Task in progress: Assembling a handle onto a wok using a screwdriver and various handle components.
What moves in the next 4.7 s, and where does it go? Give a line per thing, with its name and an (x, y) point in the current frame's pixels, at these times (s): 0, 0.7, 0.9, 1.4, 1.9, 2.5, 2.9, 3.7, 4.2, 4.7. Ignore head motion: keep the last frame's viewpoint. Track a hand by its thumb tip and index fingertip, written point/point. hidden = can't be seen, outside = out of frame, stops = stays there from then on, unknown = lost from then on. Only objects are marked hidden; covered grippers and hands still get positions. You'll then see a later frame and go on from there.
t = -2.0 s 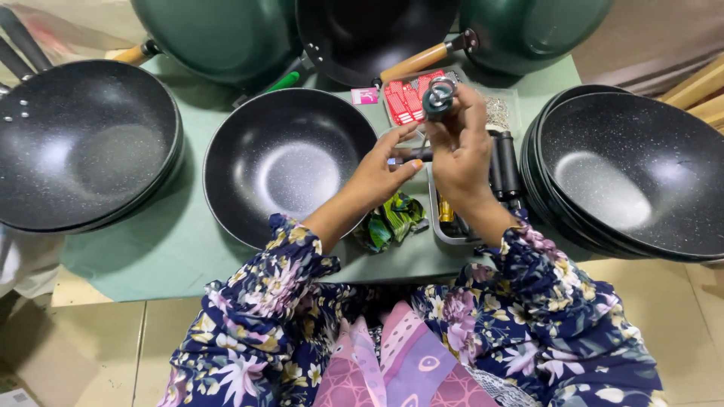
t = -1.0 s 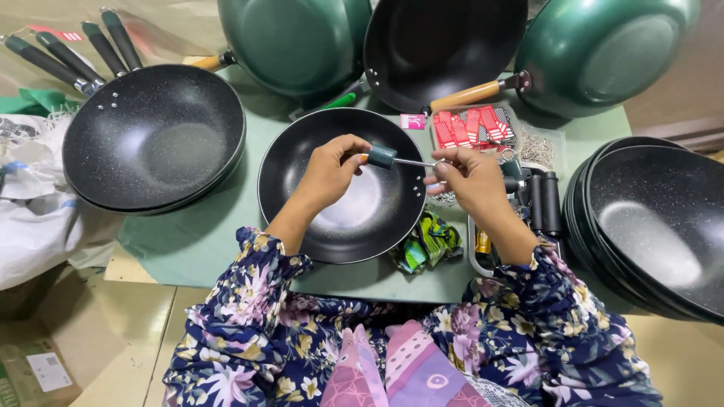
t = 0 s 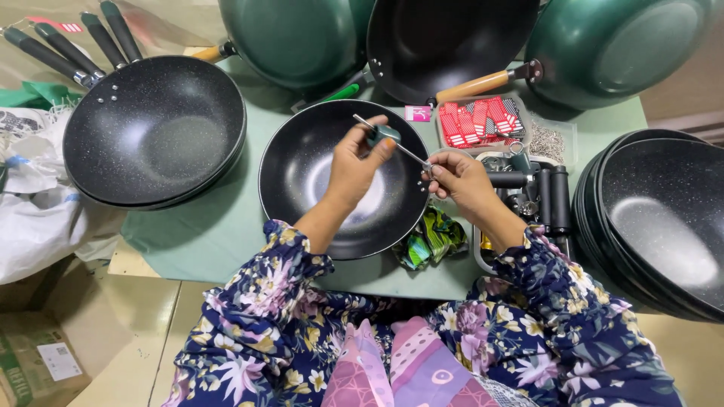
dark green handle end cap: (382, 137) (354, 116) (354, 116) (356, 126) (358, 138) (384, 168) (365, 143) (383, 142) (384, 152) (382, 151)
long metal eye bolt: (396, 145) (399, 144) (400, 144) (406, 137) (411, 137) (435, 146) (415, 141) stops
left hand: (394, 140)/(384, 118) (353, 115)/(347, 98) (355, 116)/(341, 94) (361, 134)/(364, 111) (364, 143)/(366, 120) (389, 169)/(390, 155) (372, 151)/(365, 128) (388, 152)/(390, 100) stops
right hand: (432, 169)/(426, 163) (437, 167)/(430, 161) (436, 166)/(430, 160) (448, 160)/(440, 152) (463, 151)/(461, 137) (478, 131)/(485, 122) (461, 150)/(457, 140) (428, 166)/(420, 163) stops

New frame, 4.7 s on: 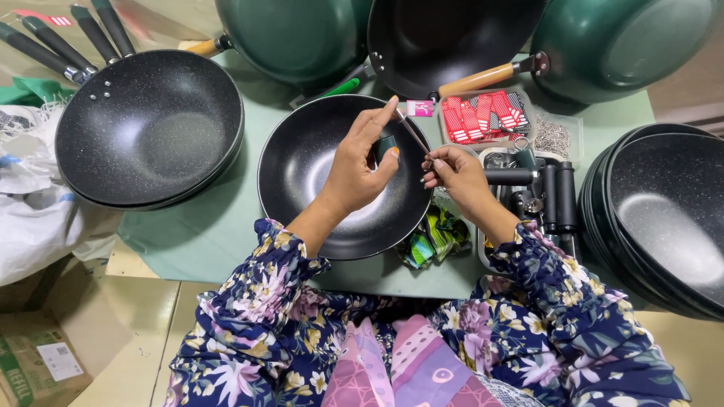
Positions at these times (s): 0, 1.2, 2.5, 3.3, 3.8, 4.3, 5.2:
dark green handle end cap: (385, 148) (357, 141) (376, 138) (353, 117) (363, 122) (407, 156) (422, 147)
long metal eye bolt: (414, 135) (418, 126) (411, 137) (398, 141) (398, 143) (374, 143) (397, 144)
left hand: (393, 153)/(396, 99) (365, 141)/(365, 114) (389, 140)/(391, 98) (342, 109)/(345, 89) (374, 121)/(342, 83) (414, 167)/(389, 121) (357, 144)/(354, 135)
right hand: (436, 160)/(428, 156) (473, 133)/(472, 123) (433, 162)/(422, 158) (433, 161)/(422, 159) (433, 160)/(422, 158) (427, 162)/(419, 155) (449, 142)/(445, 133)

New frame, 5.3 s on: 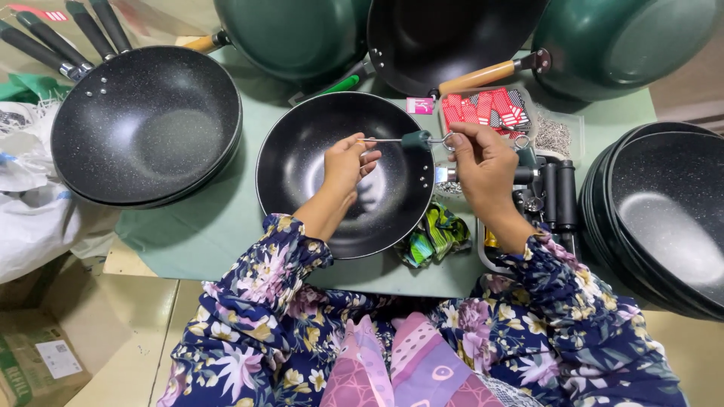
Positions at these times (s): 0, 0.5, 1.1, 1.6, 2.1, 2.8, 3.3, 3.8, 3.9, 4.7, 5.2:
dark green handle end cap: (416, 140) (375, 138) (486, 134) (542, 144) (636, 168) (620, 164) (527, 160) stops
long metal eye bolt: (398, 140) (419, 139) (454, 121) (516, 152) (589, 164) (578, 163) (551, 162) (551, 160) (548, 161) (548, 161) (545, 168)
black speckled wok with black handle: (345, 175) (345, 175) (345, 175) (345, 175) (340, 173) (331, 172) stops
left hand: (363, 143)/(361, 136) (360, 141)/(365, 130) (429, 156)/(421, 105) (467, 179)/(466, 129) (458, 192)/(463, 152) (446, 174)/(451, 160) (441, 179)/(446, 159) (439, 178)/(444, 158) (440, 179)/(443, 158) (434, 182)/(435, 156) (433, 185)/(433, 159)
right hand: (456, 133)/(452, 125) (474, 133)/(465, 124) (507, 131)/(498, 121) (565, 130)/(571, 126) (666, 156)/(666, 151) (642, 151)/(642, 145) (542, 151)/(540, 147) (537, 150)/(536, 146) (532, 150)/(535, 144) (527, 158)/(544, 148) (514, 182)/(530, 152)

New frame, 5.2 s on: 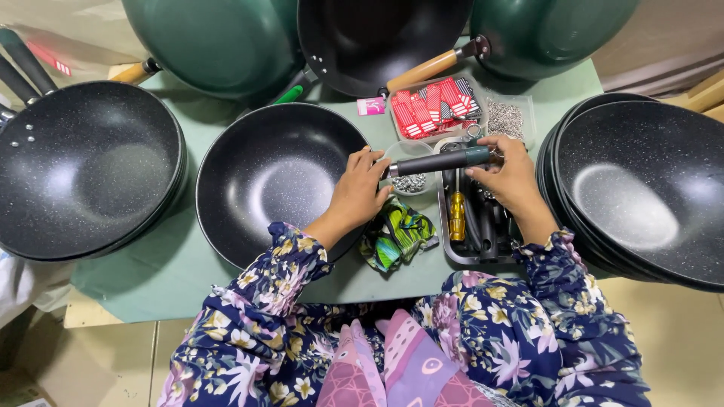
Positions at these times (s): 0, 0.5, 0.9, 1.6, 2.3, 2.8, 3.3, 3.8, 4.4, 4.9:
right hand: (469, 173)/(480, 141) (475, 170)/(473, 146) (480, 179)/(479, 155) (472, 177)/(474, 160) (468, 183)/(473, 152) stops

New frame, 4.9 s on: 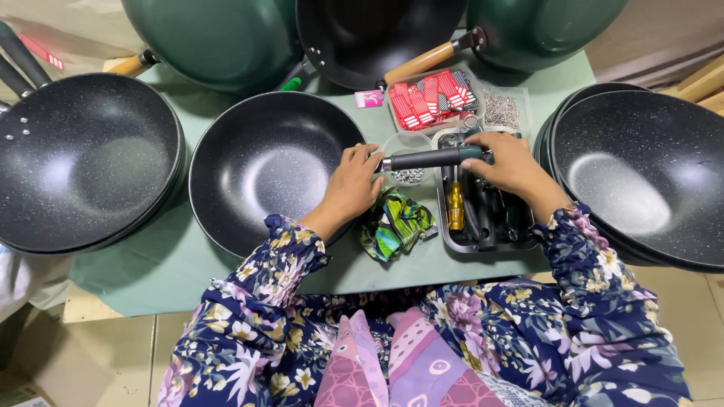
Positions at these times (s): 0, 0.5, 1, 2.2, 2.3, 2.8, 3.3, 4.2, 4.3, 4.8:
left hand: (380, 179)/(380, 155) (380, 179)/(380, 155) (381, 179)/(379, 156) (382, 188)/(382, 154) (382, 188)/(381, 154) (374, 189)/(378, 157) (373, 188)/(379, 157) stops
right hand: (465, 163)/(465, 143) (464, 163)/(467, 146) (464, 159)/(469, 146) (466, 152)/(467, 145) (465, 148)/(467, 144) (464, 162)/(468, 146) (461, 167)/(466, 144) (460, 162)/(464, 146) (458, 161)/(463, 143) (459, 170)/(464, 145)

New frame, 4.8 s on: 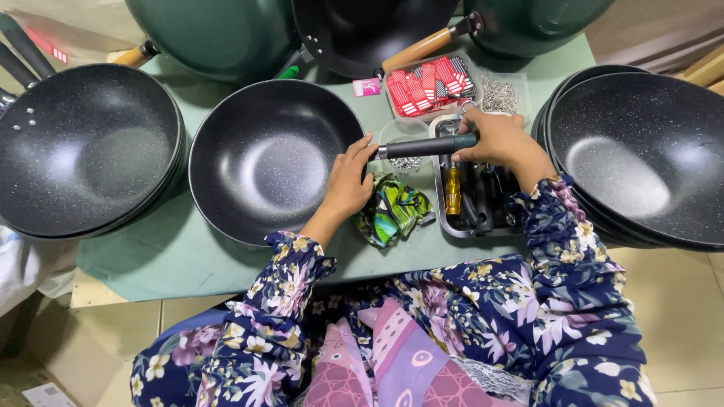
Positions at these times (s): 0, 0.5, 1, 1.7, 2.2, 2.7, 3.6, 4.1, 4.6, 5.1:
right hand: (457, 160)/(462, 134) (456, 158)/(461, 133) (456, 156)/(462, 133) (458, 157)/(463, 132) (460, 155)/(461, 133) (459, 160)/(465, 133) (459, 151)/(462, 139) (463, 149)/(464, 137) stops

